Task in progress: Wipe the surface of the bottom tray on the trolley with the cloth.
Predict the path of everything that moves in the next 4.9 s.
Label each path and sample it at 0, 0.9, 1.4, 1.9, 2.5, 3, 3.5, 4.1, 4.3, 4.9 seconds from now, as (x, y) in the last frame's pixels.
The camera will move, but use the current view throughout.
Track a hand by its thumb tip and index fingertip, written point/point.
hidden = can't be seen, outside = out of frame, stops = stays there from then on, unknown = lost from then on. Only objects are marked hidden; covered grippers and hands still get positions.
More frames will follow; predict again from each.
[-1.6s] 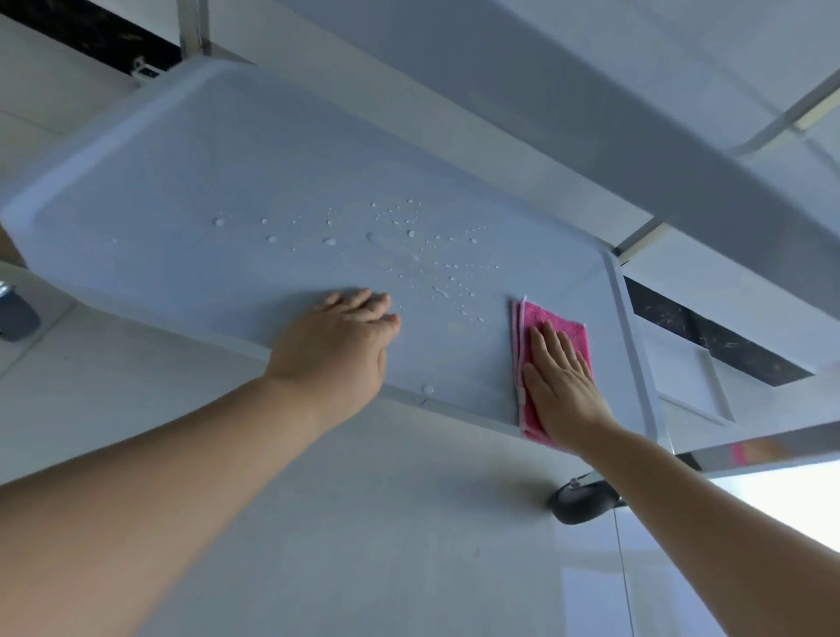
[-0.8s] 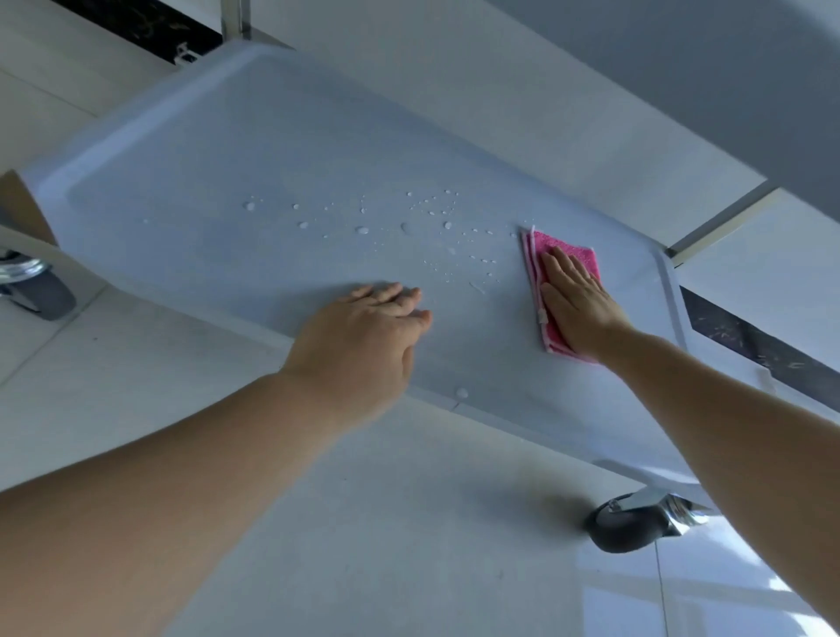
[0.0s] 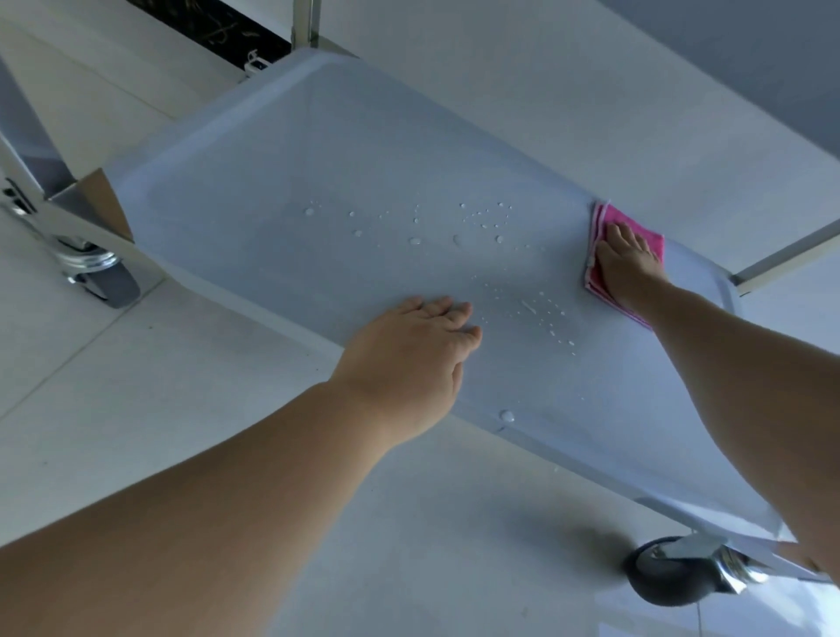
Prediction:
pink cloth: (625, 261) (549, 378) (539, 376) (545, 269) (563, 213) (510, 237) (488, 307) (456, 295) (456, 266) (488, 172)
left hand: (466, 339)/(494, 301) (460, 337)/(490, 307) (378, 317)/(385, 304) (378, 314)/(386, 313) (392, 312)/(399, 313) (403, 297)/(417, 291) (402, 294)/(419, 279) (272, 254)/(286, 257) (279, 253)/(294, 257) (283, 253)/(300, 253)
right hand: (599, 248)/(605, 228) (516, 361)/(533, 314) (499, 357)/(519, 307) (526, 247)/(530, 217) (540, 195)/(550, 177) (488, 218)/(494, 188) (459, 293)/(473, 246) (419, 279)/(432, 233) (420, 253)/(429, 211) (460, 159)/(470, 140)

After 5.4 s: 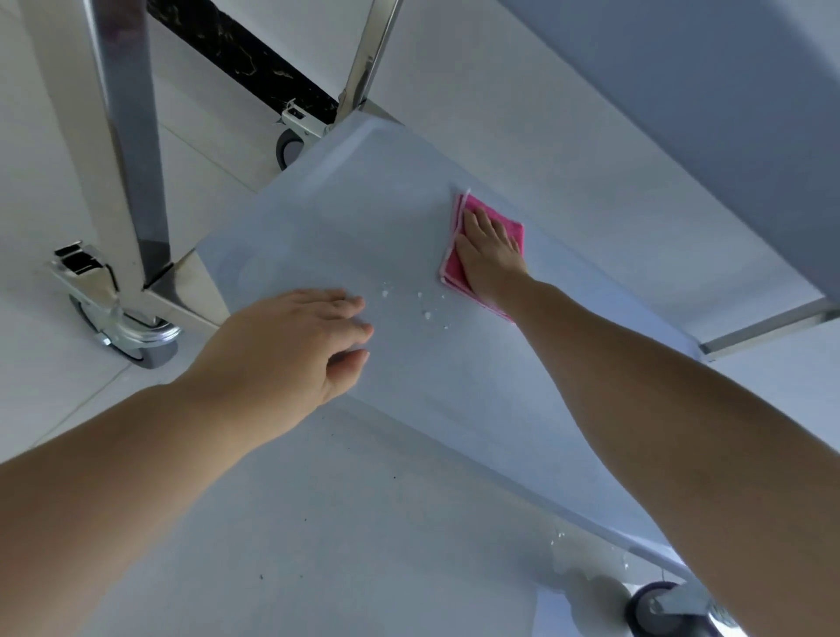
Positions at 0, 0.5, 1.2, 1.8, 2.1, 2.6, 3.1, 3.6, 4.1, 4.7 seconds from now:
pink cloth: (483, 252) (442, 318) (409, 329) (437, 223) (438, 187) (371, 172) (368, 172) (361, 180) (314, 259) (338, 341)
left hand: (359, 350)/(355, 342) (372, 344)/(363, 334) (281, 335)/(283, 313) (285, 355)/(291, 314) (286, 355)/(292, 315) (288, 355)/(294, 319) (289, 355)/(294, 318) (287, 356)/(292, 322) (45, 439)/(146, 399) (136, 444)/(223, 411)
right hand: (454, 234)/(463, 215) (410, 307)/(412, 262) (382, 325)/(371, 271) (404, 222)/(406, 194) (399, 187)/(414, 161) (330, 198)/(337, 145) (333, 184)/(334, 146) (329, 200)/(322, 148) (265, 265)/(259, 203) (284, 358)/(297, 285)

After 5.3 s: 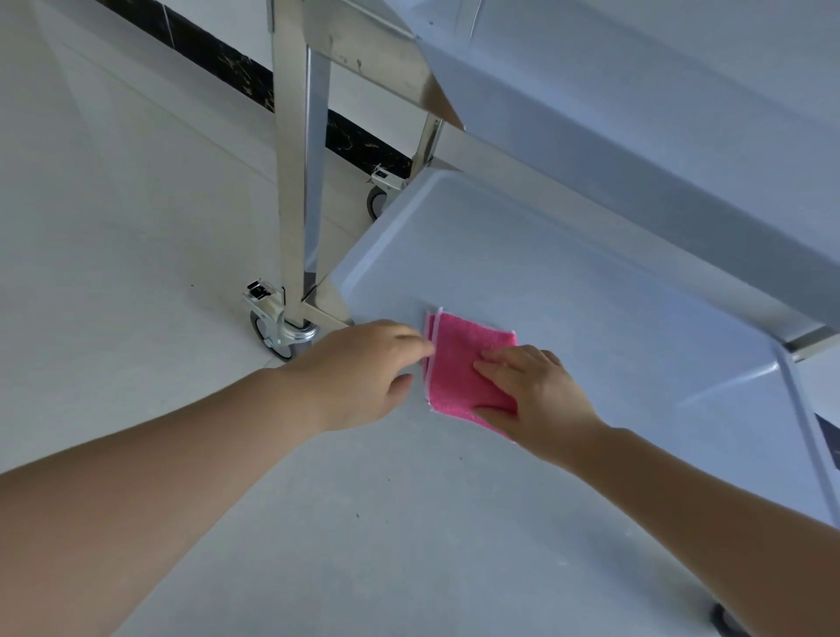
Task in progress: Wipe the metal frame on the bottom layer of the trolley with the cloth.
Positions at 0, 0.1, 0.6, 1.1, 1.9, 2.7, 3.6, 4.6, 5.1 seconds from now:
pink cloth: (471, 370) (463, 370) (220, 362) hidden hidden hidden hidden outside (442, 26)
left hand: (411, 371)/(436, 343) (431, 383)/(443, 330) (179, 360)/(198, 336) unknown
right hand: (476, 415)/(479, 374) (474, 395)/(480, 383) (231, 370)/(224, 347) unknown

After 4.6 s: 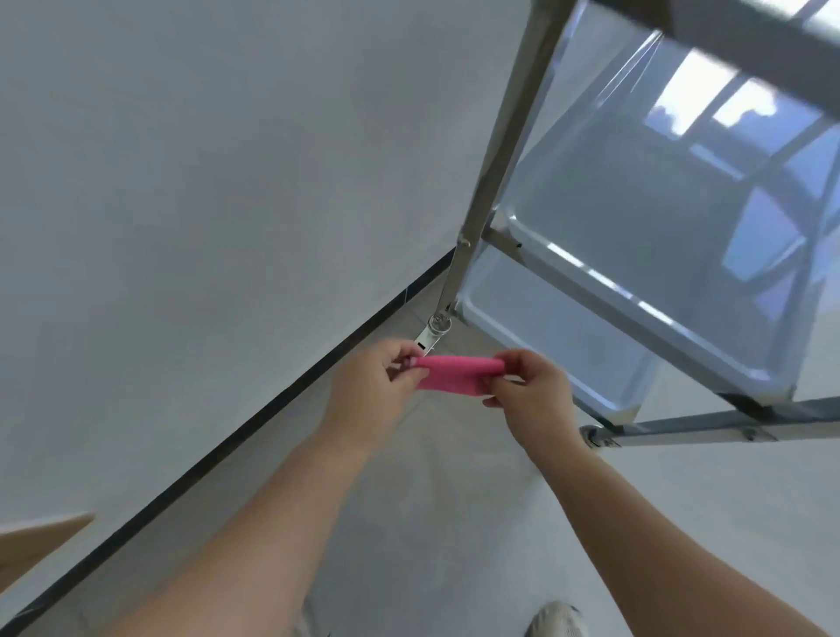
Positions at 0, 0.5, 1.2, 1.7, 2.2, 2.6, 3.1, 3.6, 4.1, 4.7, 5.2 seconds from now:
pink cloth: (457, 373) (465, 285) (460, 270) (455, 273) (444, 307) (452, 282) (522, 341) (594, 418) (682, 460) (693, 430) (622, 438)
left hand: (427, 368)/(429, 359) (441, 268)/(438, 257) (440, 260)/(447, 262) (411, 309)/(421, 309) (399, 324)/(407, 323) (402, 333)/(411, 334) (459, 350)/(464, 354) (541, 379)/(546, 381) (578, 387)/(583, 394) (567, 386)/(573, 391) (541, 375)/(548, 379)
right hand: (496, 386)/(491, 363) (493, 289)/(498, 289) (449, 259)/(457, 246) (439, 262)/(458, 255) (428, 299)/(440, 292) (444, 269)/(457, 261) (517, 326)/(539, 320) (590, 403)/(608, 401) (682, 443)/(699, 450) (694, 407)/(713, 421) (613, 421)/(627, 432)

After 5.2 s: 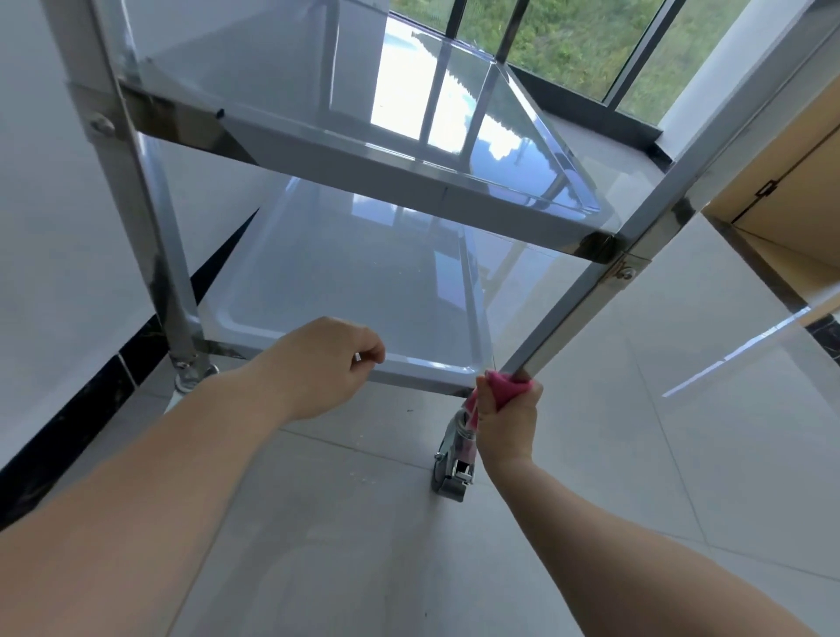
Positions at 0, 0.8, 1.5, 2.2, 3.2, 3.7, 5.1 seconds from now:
pink cloth: (501, 391) (560, 331) (329, 408) (239, 399) (236, 353) (294, 363) (404, 384)
left hand: (372, 356)/(383, 358) (392, 366)/(406, 369) (308, 384)/(321, 347) (212, 398)/(203, 394) (178, 302)/(160, 278) (178, 337)/(165, 311) (282, 426)/(297, 419)
right hand: (482, 379)/(503, 380) (548, 302)/(567, 301) (321, 409)/(322, 377) (241, 412)/(210, 389) (270, 379)/(229, 365) (329, 391)/(291, 373) (435, 412)/(391, 392)

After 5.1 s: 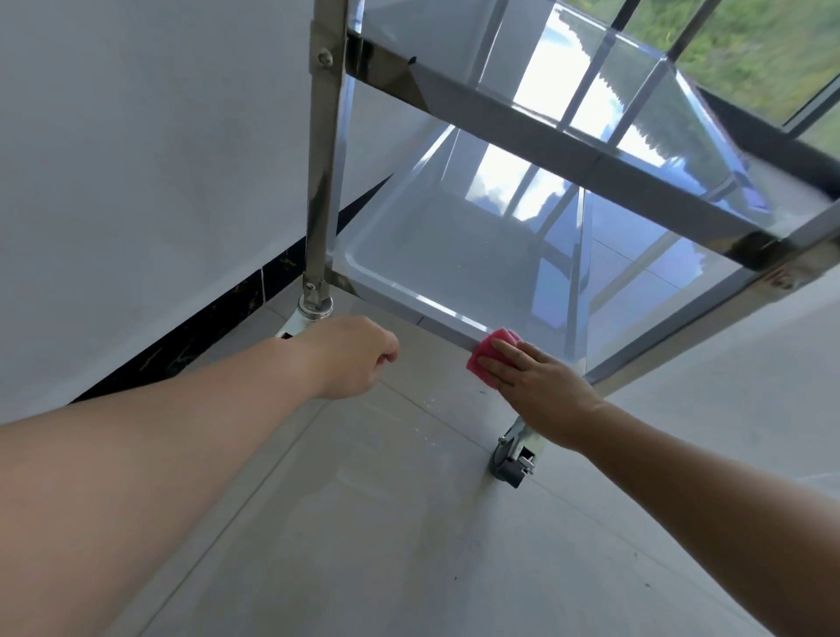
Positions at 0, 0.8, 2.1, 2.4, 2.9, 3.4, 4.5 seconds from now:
pink cloth: (495, 356) (505, 386) hidden hidden hidden hidden outside
left hand: (383, 355)/(394, 356) (401, 357)/(418, 350) unknown
right hand: (519, 390)/(480, 361) (523, 387)/(488, 387) unknown

